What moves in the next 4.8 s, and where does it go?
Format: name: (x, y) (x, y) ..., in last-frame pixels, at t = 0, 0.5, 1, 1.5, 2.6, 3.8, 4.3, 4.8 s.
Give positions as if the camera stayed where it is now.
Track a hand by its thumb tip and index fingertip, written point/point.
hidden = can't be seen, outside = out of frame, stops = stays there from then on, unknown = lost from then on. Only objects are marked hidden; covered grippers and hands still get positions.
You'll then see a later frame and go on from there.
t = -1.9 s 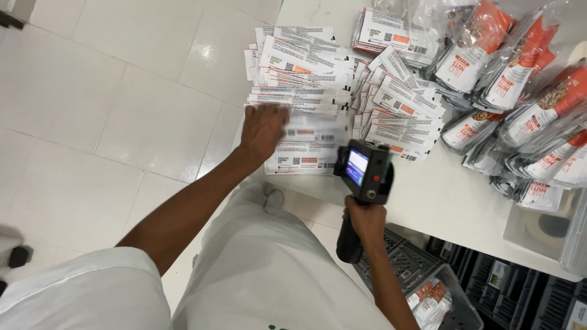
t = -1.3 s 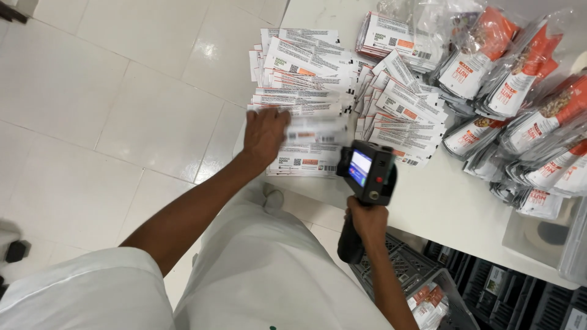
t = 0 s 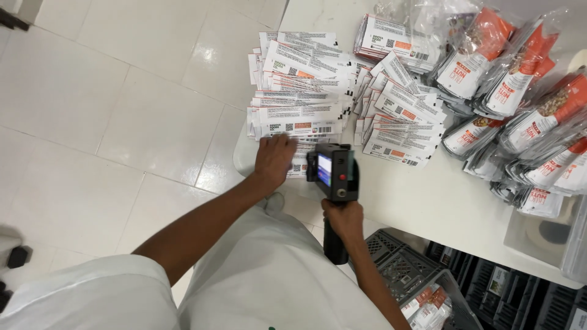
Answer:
black handheld inkjet printer: (336, 176) (347, 176) (363, 177) (368, 177) (371, 176) (358, 186) (363, 188) (345, 182)
flat white snack pouch: (301, 163) (301, 121) hidden hidden hidden hidden hidden hidden
flat white snack pouch: hidden (303, 164) (307, 133) hidden hidden hidden hidden hidden
flat white snack pouch: hidden hidden (305, 165) (308, 145) hidden hidden hidden hidden
flat white snack pouch: hidden hidden hidden hidden hidden (311, 167) (307, 160) (298, 127)
left hand: (288, 164)/(293, 149) (295, 156)/(292, 142) (279, 135)/(283, 127) (284, 148)/(287, 145) (287, 158)/(291, 156) (302, 175)/(302, 155) (289, 165)/(287, 163) (287, 168)/(287, 165)
right hand: (325, 204)/(327, 209) (331, 204)/(334, 210) (344, 204)/(348, 211) (350, 206)/(351, 211) (350, 205)/(354, 209) (340, 214)/(340, 222) (347, 213)/(346, 219) (332, 209)/(335, 215)

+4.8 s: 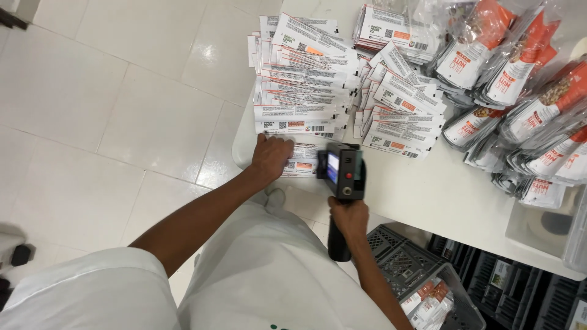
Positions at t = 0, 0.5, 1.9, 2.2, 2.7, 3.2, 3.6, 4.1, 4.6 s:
black handheld inkjet printer: (343, 174) (328, 172) (362, 176) (331, 175) (340, 172) (353, 175) (359, 173) (352, 173) (367, 180)
flat white snack pouch: (301, 160) (287, 118) hidden hidden hidden hidden hidden hidden hidden
flat white snack pouch: hidden hidden (304, 155) (296, 125) hidden hidden hidden hidden hidden
flat white snack pouch: hidden hidden hidden (296, 164) (296, 128) hidden hidden hidden hidden
flat white snack pouch: hidden hidden hidden hidden (300, 165) (297, 126) hidden hidden hidden
flat white snack pouch: hidden hidden hidden hidden hidden (298, 164) (304, 154) (293, 130) hidden
left hand: (285, 162)/(285, 159) (281, 162)/(282, 155) (282, 160)/(285, 159) (287, 160)/(288, 151) (291, 162)/(289, 143) (281, 147)/(283, 127) (286, 162)/(288, 157) (287, 164)/(286, 167) (292, 117)/(291, 113)
right hand: (331, 202)/(334, 208) (320, 200)/(322, 205) (343, 203)/(344, 209) (322, 203)/(325, 208) (327, 202)/(330, 207) (337, 204)/(339, 209) (343, 202)/(346, 208) (339, 203)/(344, 207) (348, 209)/(347, 215)

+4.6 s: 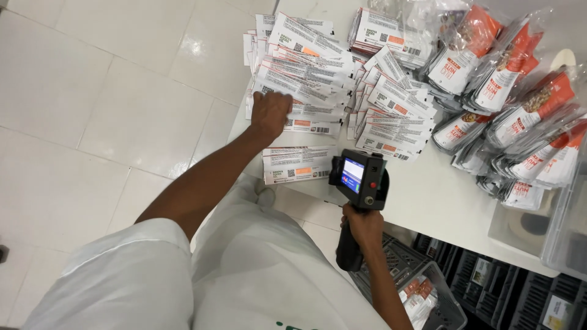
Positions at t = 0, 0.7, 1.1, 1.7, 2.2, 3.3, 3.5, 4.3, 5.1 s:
black handheld inkjet printer: (361, 182) (357, 178) (351, 174) (371, 185) (347, 185) (363, 189) (334, 182) (352, 186) (351, 185)
flat white snack pouch: (298, 163) (296, 132) hidden hidden hidden hidden hidden hidden hidden
flat white snack pouch: hidden (297, 164) (299, 162) (294, 117) hidden hidden hidden hidden hidden
flat white snack pouch: hidden hidden hidden hidden hidden (304, 149) (295, 131) hidden hidden
left hand: (287, 117)/(286, 113) (279, 130)/(278, 119) (282, 169)/(282, 166) (303, 180)/(302, 147) (288, 170)/(290, 161) (282, 150)/(283, 145) (291, 171)/(295, 154) (286, 172)/(286, 172) (285, 154)/(288, 140)
right hand: (342, 211)/(341, 217) (342, 206)/(342, 213) (338, 203)/(341, 205) (350, 213)/(349, 217) (331, 213)/(332, 219) (345, 214)/(342, 220) (322, 210)/(324, 215) (340, 214)/(342, 217) (335, 214)/(336, 219)

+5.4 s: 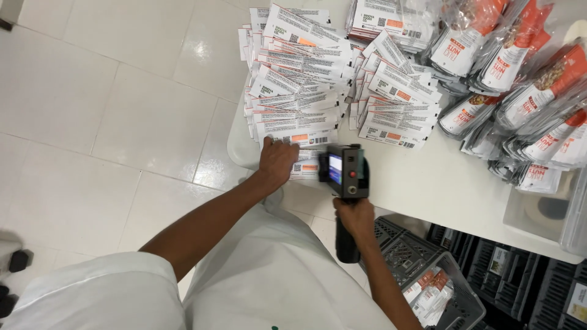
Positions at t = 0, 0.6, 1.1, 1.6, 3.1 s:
black handheld inkjet printer: (347, 173) (337, 173) (360, 176) (366, 173) (378, 155)
flat white snack pouch: (305, 162) (305, 126) hidden hidden hidden
flat white snack pouch: hidden (300, 164) (305, 130) (294, 123) hidden
flat white snack pouch: hidden hidden (305, 165) (305, 165) (306, 121)
left hand: (288, 164)/(290, 161) (297, 164)/(294, 147) (280, 139)/(281, 126) (287, 159)/(288, 157) (283, 126)/(281, 110)
right hand: (333, 204)/(339, 207) (326, 205)/(329, 209) (343, 204)/(345, 210) (349, 204)/(349, 203) (351, 181)/(350, 175)

